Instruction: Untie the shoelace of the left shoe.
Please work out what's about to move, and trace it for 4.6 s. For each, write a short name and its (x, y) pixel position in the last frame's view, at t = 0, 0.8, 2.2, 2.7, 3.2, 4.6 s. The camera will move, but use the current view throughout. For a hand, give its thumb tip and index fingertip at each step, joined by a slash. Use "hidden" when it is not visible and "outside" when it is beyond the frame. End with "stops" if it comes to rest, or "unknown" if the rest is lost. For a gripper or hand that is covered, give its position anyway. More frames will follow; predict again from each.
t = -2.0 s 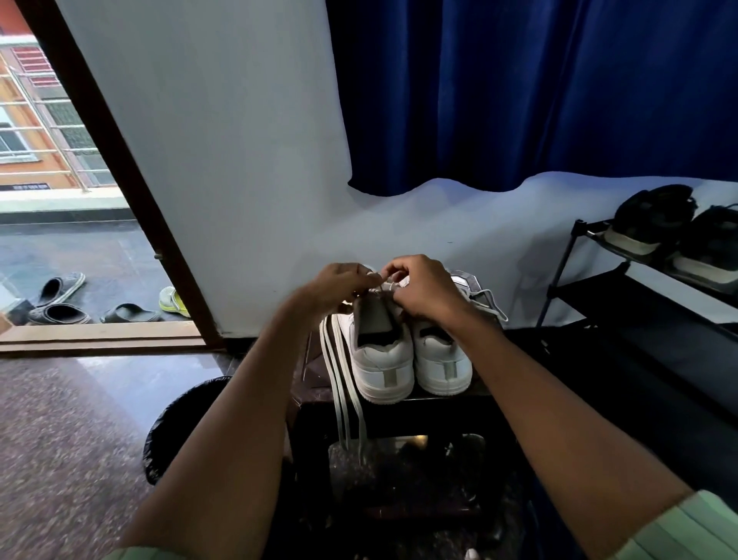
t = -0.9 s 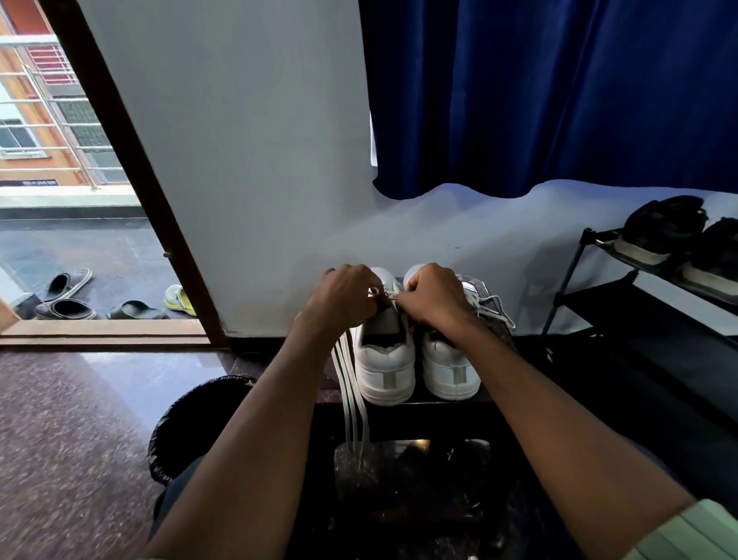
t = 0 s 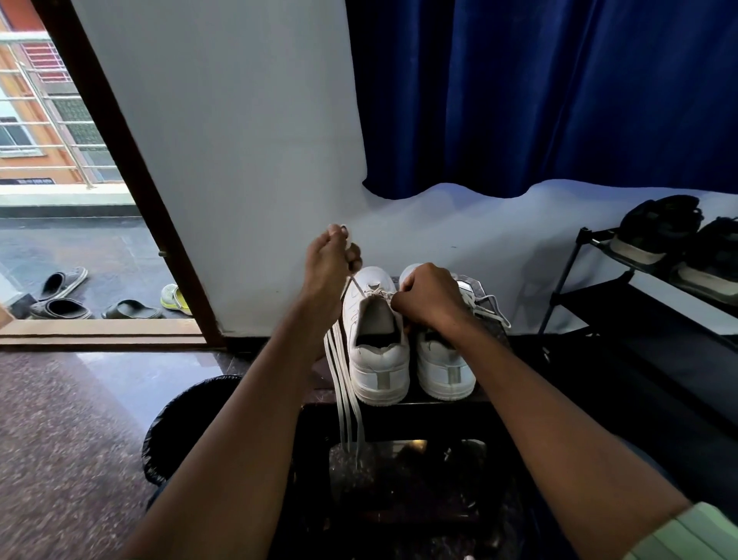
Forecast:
off-white shoelace: (360, 283) (371, 295) (364, 280) (388, 291) (388, 286) (374, 295)
left hand: (338, 230)/(348, 241) (349, 311)/(353, 299) (355, 226)/(364, 248) (375, 291)/(380, 283) (385, 282)/(367, 270) (356, 308)/(346, 313)
right hand: (397, 302)/(411, 310) (405, 299)/(389, 294) (403, 290)/(399, 282) (406, 291)/(402, 282) (406, 291)/(401, 283) (400, 306)/(379, 301)

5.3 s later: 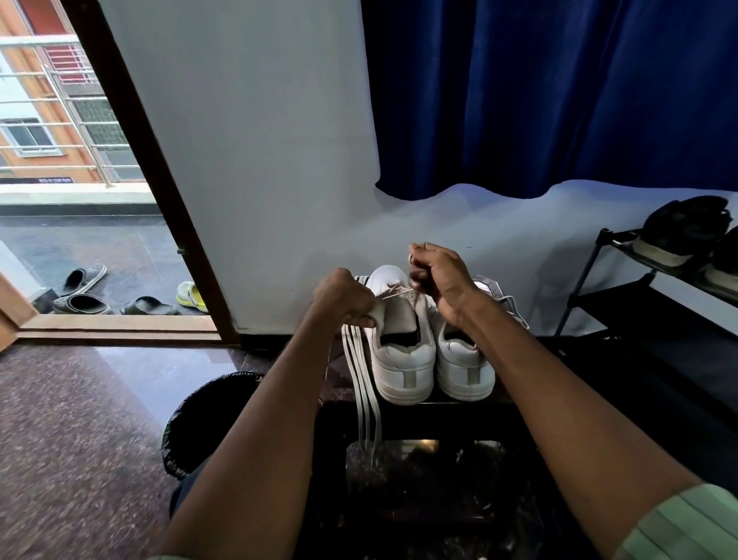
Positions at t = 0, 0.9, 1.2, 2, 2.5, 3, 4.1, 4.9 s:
off-white shoelace: (401, 288) (388, 292) (397, 284) (394, 283) (395, 286) (400, 284) (401, 278) (396, 271)
left hand: (367, 298)/(360, 292) (368, 297)/(365, 292) (369, 297)/(367, 294) (366, 298)/(364, 296) (389, 287)/(382, 282) (377, 296)/(373, 299) (377, 293)/(371, 290) (375, 291)/(370, 292)
right hand: (406, 250)/(413, 258) (388, 294)/(393, 292) (388, 275)/(394, 270) (392, 276)/(390, 280) (396, 273)/(410, 260) (411, 296)/(386, 280) (386, 285)/(395, 275) (401, 258)/(395, 263)

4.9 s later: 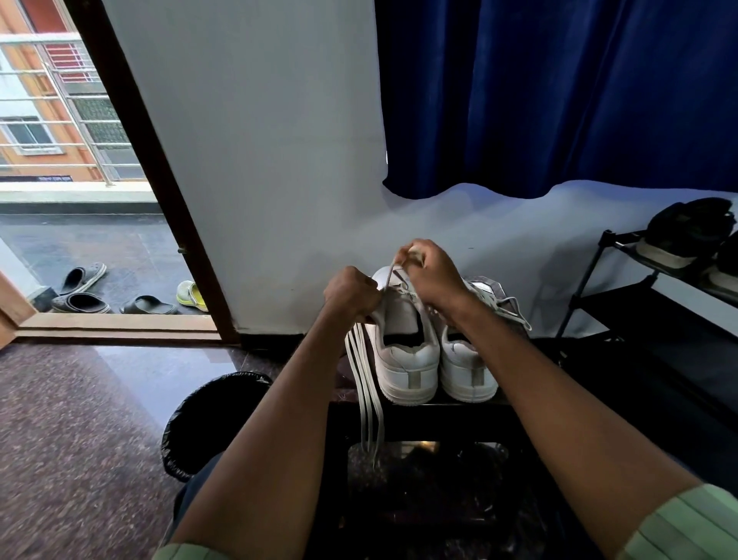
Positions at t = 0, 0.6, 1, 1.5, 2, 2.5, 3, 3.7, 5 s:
off-white shoelace: (399, 271) (402, 275) (398, 272) (405, 282) (416, 268) (407, 287) (397, 280) (403, 287) (405, 286)
left hand: (378, 291)/(372, 292) (374, 294)/(374, 293) (374, 293)/(373, 294) (393, 292)/(393, 275) (391, 299)/(398, 266) (394, 294)/(400, 276) (383, 271)/(396, 275) (405, 292)/(394, 267) (404, 281)/(388, 267)
right hand: (404, 259)/(399, 263) (390, 268)/(391, 266) (398, 262)/(396, 264) (399, 289)/(407, 268) (431, 264)/(432, 266) (420, 293)/(415, 289) (422, 291)/(414, 289) (422, 291)/(418, 295) (422, 290)/(417, 295)

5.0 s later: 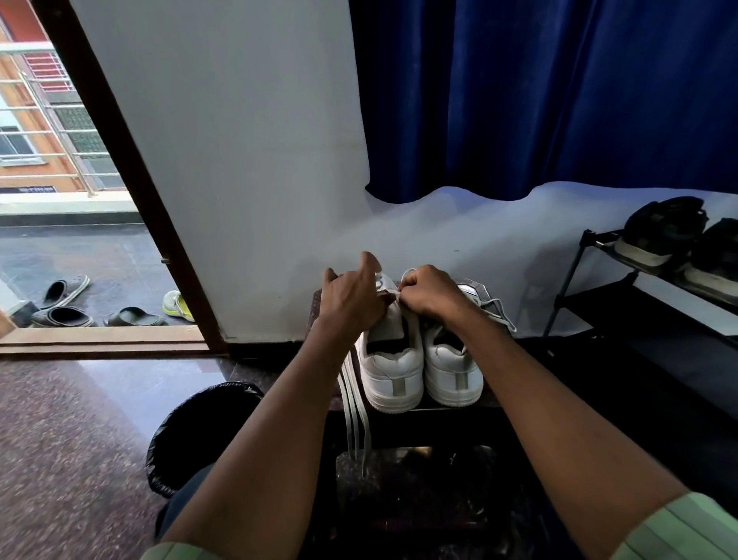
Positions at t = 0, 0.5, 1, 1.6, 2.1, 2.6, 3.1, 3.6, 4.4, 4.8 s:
off-white shoelace: (389, 291) (368, 273) (398, 291) (408, 286) (404, 266) (399, 267) (399, 266) (400, 267) (409, 272) (428, 246)
left hand: (387, 286)/(371, 273) (369, 247)/(365, 264) (386, 293)/(347, 280) (376, 299)/(359, 304) (376, 303)/(354, 297) (378, 300)/(353, 299) (376, 302)/(347, 292) stops
right hand: (406, 295)/(401, 300) (408, 298)/(403, 301) (409, 290)/(390, 278) (423, 239)/(418, 251) (416, 247)/(409, 252) (410, 247)/(408, 258) (408, 246)/(400, 255) (410, 253)/(401, 258) (395, 277)/(408, 281) (412, 226)/(422, 253)

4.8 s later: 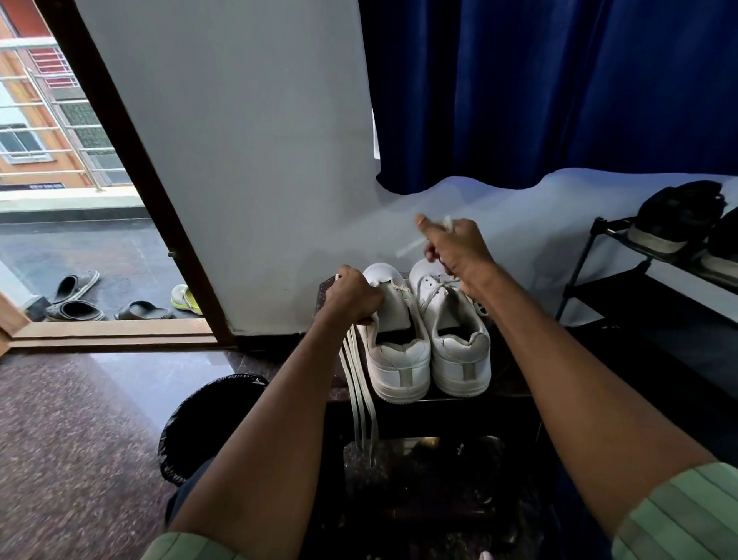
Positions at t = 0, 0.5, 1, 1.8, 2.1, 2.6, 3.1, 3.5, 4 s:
off-white shoelace: (435, 236) (470, 228) (478, 274) (473, 265) (496, 233) (504, 250) (495, 245) (449, 232) (304, 272)
off-white shoelace: hidden (482, 299) (482, 299) (490, 294) (497, 261) (500, 277) (501, 251) (450, 243) (303, 276)
left hand: (382, 292)/(353, 282) (456, 287)/(445, 279) (460, 268)/(480, 243) (487, 278)/(483, 242) (484, 256)/(480, 261) (489, 241)/(497, 232) (484, 232)/(484, 249) (447, 212)/(459, 221) (295, 282)/(307, 269)
right hand: (419, 215)/(429, 242) (506, 168)/(475, 215) (476, 268)/(481, 281) (478, 268)/(467, 263) (505, 215)/(491, 225) (492, 220)/(512, 226) (476, 221)/(480, 238) (474, 195)/(434, 227) (286, 253)/(292, 256)

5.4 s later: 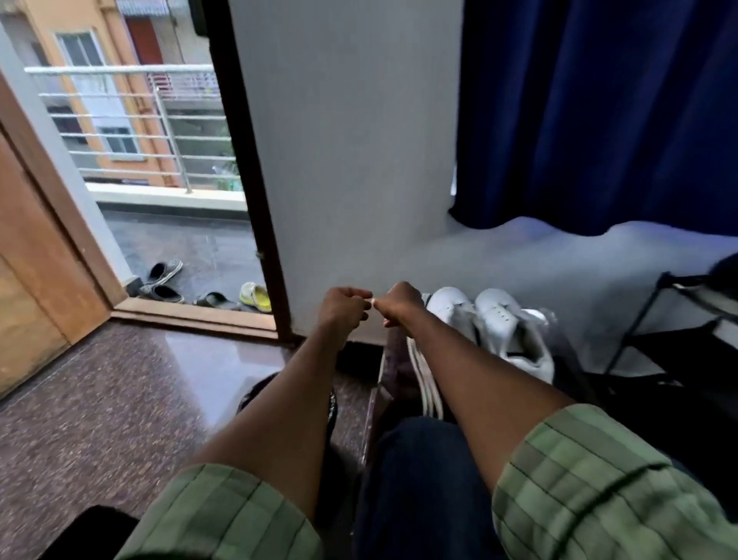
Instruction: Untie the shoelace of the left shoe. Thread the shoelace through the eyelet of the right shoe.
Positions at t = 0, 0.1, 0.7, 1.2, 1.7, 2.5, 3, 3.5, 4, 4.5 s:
long white flat shoelace: (428, 379) (428, 379) (428, 379) (433, 335) (464, 280) (547, 293) (551, 276) (535, 287) (540, 300) (543, 303)
left hand: (357, 308)/(370, 300) (378, 301)/(394, 294) (406, 325)/(397, 334) (413, 326)/(398, 322) (466, 271)/(467, 274) (528, 290)/(536, 296) (508, 277)/(514, 288) (512, 292)/(518, 298) (520, 312)/(522, 302) (512, 307)/(516, 304)
right hand: (376, 302)/(381, 306) (404, 295)/(407, 297) (428, 306)/(434, 309) (428, 322)/(430, 316) (470, 262)/(463, 272) (548, 312)/(541, 286) (574, 298)/(563, 303) (522, 302)/(514, 291) (545, 305)/(544, 316) (553, 317)/(548, 319)

